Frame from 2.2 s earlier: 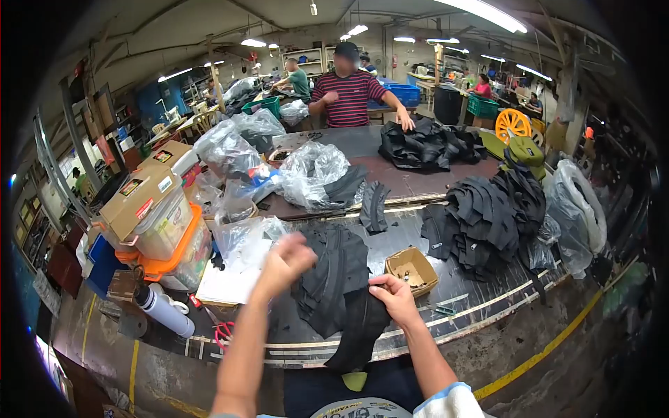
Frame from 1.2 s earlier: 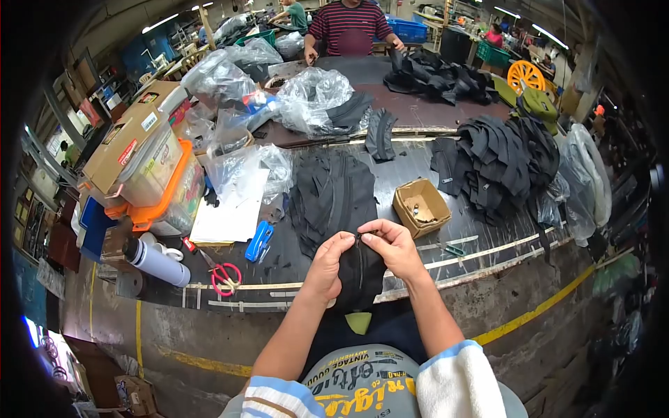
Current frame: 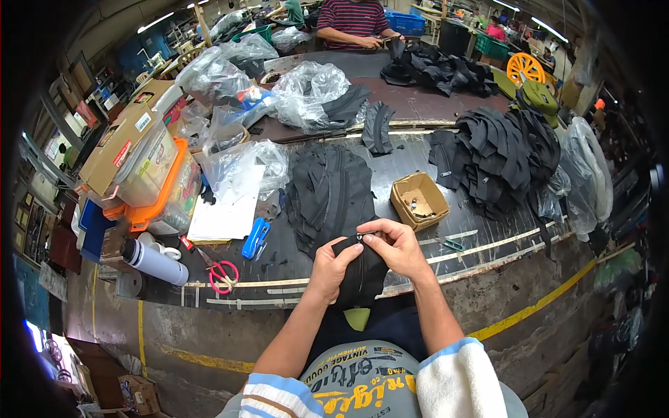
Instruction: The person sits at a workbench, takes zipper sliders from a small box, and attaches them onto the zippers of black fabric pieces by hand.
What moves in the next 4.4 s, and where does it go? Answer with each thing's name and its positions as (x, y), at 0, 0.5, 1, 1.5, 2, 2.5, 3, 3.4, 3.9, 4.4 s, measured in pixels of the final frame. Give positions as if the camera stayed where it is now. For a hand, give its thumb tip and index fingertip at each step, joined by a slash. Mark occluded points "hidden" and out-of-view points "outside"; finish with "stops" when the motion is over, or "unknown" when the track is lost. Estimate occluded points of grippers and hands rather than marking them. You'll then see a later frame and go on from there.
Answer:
black zippered fabric piece: (361, 272) (354, 276) (353, 277) (355, 276) (356, 275) (354, 273) (355, 275) (352, 275) (344, 272) (324, 236)
small dark zipper slider: (360, 237) (355, 241) (356, 241) (356, 240) hidden hidden hidden hidden (348, 266) (299, 222)
left hand: (358, 246)/(359, 253) (354, 249)/(353, 258) (353, 250)/(354, 255) (354, 250)/(355, 255) (352, 253)/(352, 260) (352, 248)/(351, 253) (356, 253)/(355, 259) (351, 253)/(352, 260) (335, 231)/(341, 241) (253, 212)/(267, 205)
right hand: (368, 239)/(360, 233) (365, 242)/(356, 239) (364, 243)/(355, 239) (366, 242)/(358, 239) (359, 240)/(355, 228) (359, 239)/(358, 221) (367, 240)/(367, 218) (362, 247)/(363, 223) (359, 269)/(355, 260) (375, 281)/(371, 268)

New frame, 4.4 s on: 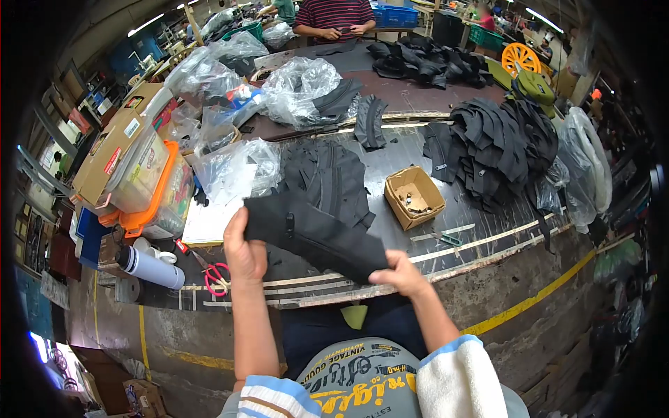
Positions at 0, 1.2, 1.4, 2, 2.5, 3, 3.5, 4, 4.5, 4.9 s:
black zippered fabric piece: (316, 236) (356, 272) (355, 274) (355, 269) (356, 256) (353, 272) (350, 279) (356, 280) (356, 280) (351, 281)
small dark zipper slider: hidden hidden hidden (432, 198) (387, 226) (363, 241) (354, 248) (355, 248) (352, 250) (346, 255)
left hand: (242, 215)/(256, 207) (351, 258)/(350, 251) (347, 254)/(345, 248) (344, 258)/(343, 251) (356, 242)/(358, 238) (352, 256)/(350, 253) (350, 262)/(347, 259) (352, 262)/(353, 261) (346, 260)/(349, 259) (339, 258)/(339, 256)
right hand: (370, 281)/(365, 267) (405, 203)/(401, 197) (413, 202)/(409, 197) (436, 196)/(437, 187) (384, 233)/(384, 220) (370, 241)/(366, 235) (365, 251)/(360, 245) (361, 255)/(360, 247) (359, 256)/(356, 248) (355, 257)/(350, 250)

